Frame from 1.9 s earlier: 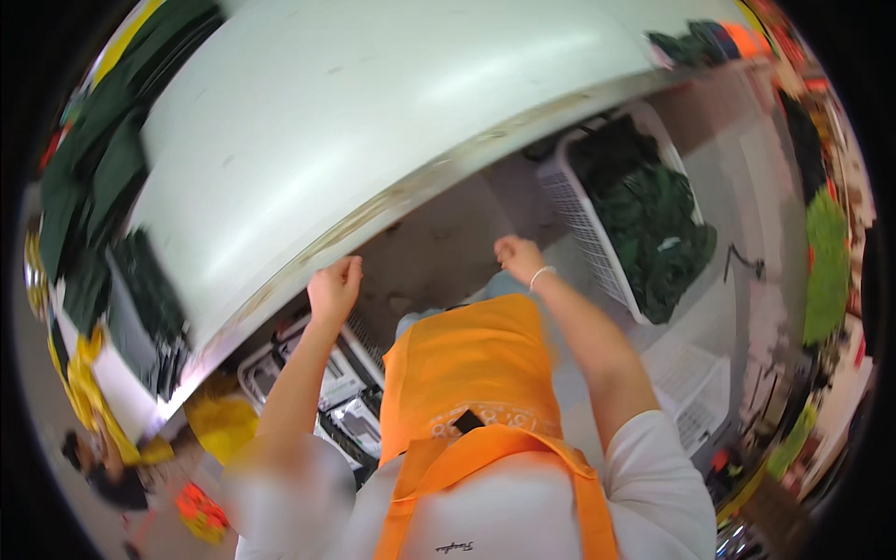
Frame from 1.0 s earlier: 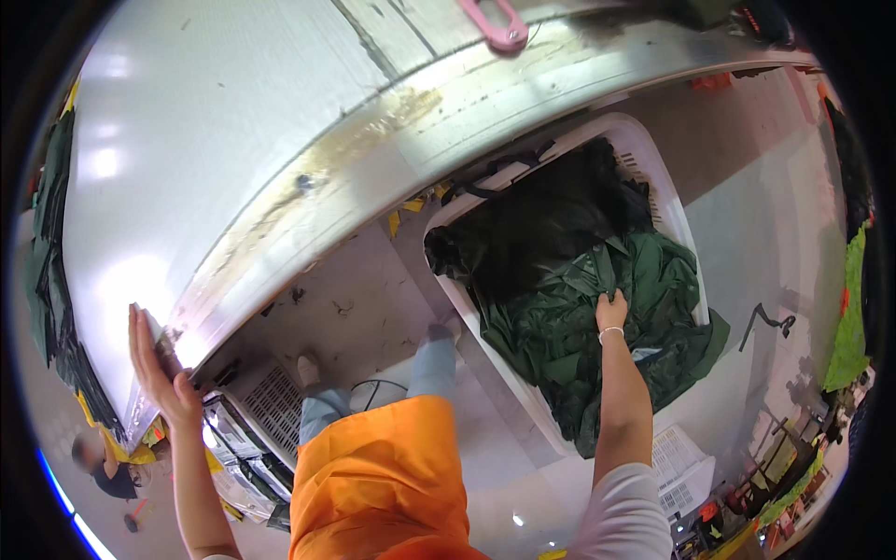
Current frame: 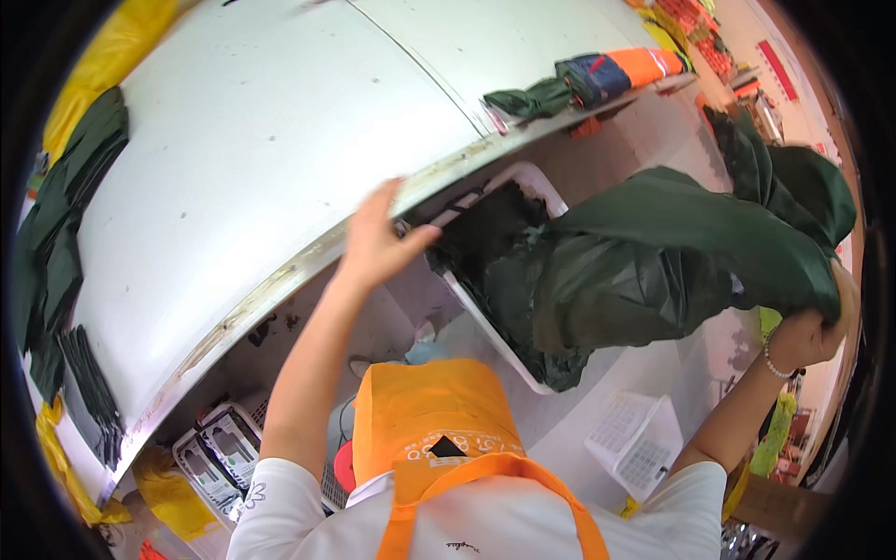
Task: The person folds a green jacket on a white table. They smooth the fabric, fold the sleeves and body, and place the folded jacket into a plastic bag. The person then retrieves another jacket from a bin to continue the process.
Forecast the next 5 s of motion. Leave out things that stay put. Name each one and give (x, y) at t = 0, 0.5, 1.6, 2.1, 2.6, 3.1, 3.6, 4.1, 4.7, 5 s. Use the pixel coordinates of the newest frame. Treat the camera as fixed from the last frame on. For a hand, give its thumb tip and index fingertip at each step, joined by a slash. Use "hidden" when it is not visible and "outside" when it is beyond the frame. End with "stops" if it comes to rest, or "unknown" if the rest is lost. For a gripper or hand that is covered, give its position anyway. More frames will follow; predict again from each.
dark green hooded rain jacket: (672, 259) (403, 317) (248, 330) (320, 289) (200, 458) (234, 548) (260, 494) (257, 510) (284, 427) (167, 247)
left hand: (432, 229)/(398, 180) (428, 330)/(423, 162) (193, 405)/(186, 369) (239, 408)/(241, 393) (180, 445)/(181, 400) outside (192, 527)/(194, 513) outside/(193, 543) (128, 514)/(132, 524) unknown
right hand: (828, 283)/(839, 264) (174, 426)/(50, 376) (348, 207)/(328, 215) (429, 227)/(402, 210) (362, 451)/(338, 440) (269, 429)/(203, 403) (369, 414)/(329, 383) (346, 452)/(314, 417) (631, 308)/(629, 252) unknown

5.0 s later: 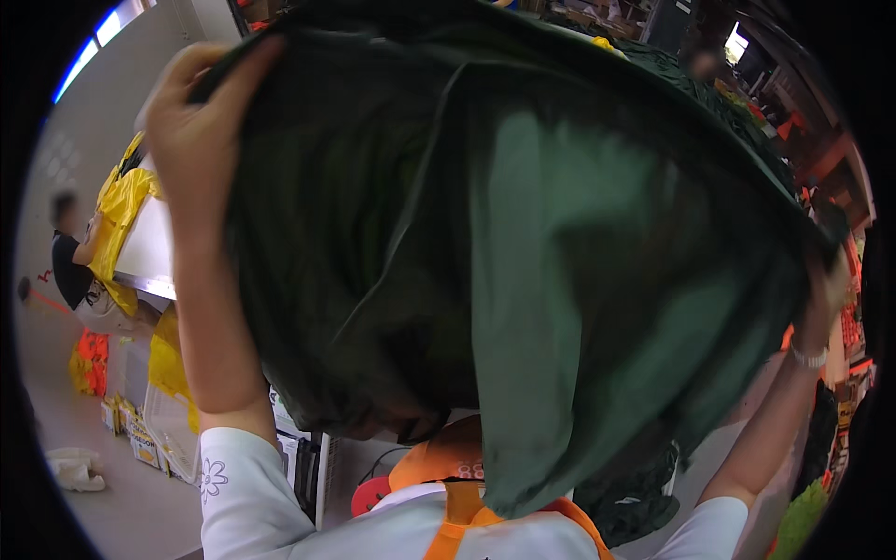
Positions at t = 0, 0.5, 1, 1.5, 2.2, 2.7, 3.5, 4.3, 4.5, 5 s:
dark green hooded rain jacket: (497, 252) (523, 253) (523, 234) (512, 241) (512, 246) (487, 248) (526, 231) (513, 237) (512, 226) (509, 236)
left hand: (270, 51)/(253, 51) (445, 155)/(425, 156) (435, 165)/(412, 144) (499, 200)/(493, 174) (506, 265)/(511, 272) (540, 232)/(541, 245) (426, 210)/(429, 204) (504, 228)/(504, 218) (495, 228)/(493, 219) (485, 176)/(477, 158)
right hand: (809, 241)/(811, 213) (595, 194)/(603, 196) (614, 198)/(624, 201) (527, 215)/(531, 196) (606, 239)/(618, 231) (509, 269)/(529, 283) (602, 247)/(602, 243) (618, 188)/(623, 187) (559, 214)/(566, 211) (519, 243)/(522, 233)

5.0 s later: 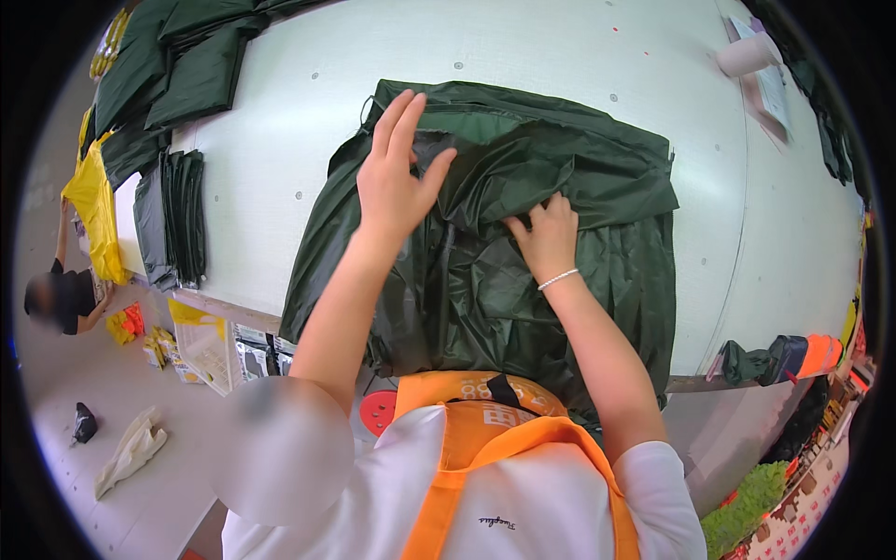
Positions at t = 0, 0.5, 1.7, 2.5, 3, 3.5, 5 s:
dark green hooded rain jacket: (490, 238) (509, 240) (479, 235) (520, 247) (502, 233) (502, 233) (504, 262)
left hand: (447, 144)/(428, 112) (375, 107)/(368, 117) (479, 309)/(485, 299) (391, 206)/(377, 192) (517, 219)/(544, 180) (465, 173)/(473, 139) (501, 167)/(495, 148)
right hand: (514, 218)/(522, 201) (622, 236)/(635, 236) (498, 256)/(510, 216) (628, 244)/(634, 238) (532, 229)/(525, 210) (564, 218)/(576, 195) (520, 355)/(523, 350)

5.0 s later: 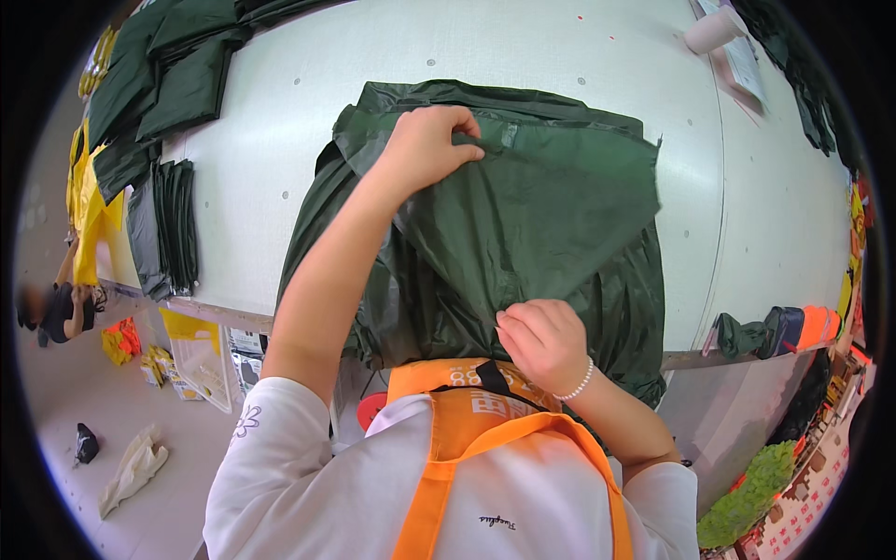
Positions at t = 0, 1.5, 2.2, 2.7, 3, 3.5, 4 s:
left hand: (474, 150)/(468, 134) (522, 201)/(532, 172) (513, 247)/(527, 209) (511, 247)/(523, 208) (513, 248)/(526, 208) (505, 246)/(522, 220) (482, 274)/(495, 260)
right hand: (506, 329)/(508, 323) (507, 224)/(506, 212) (548, 208)/(537, 187) (580, 136)/(584, 130) (566, 154)/(575, 146) (504, 301)/(499, 273) (525, 241)/(533, 232)

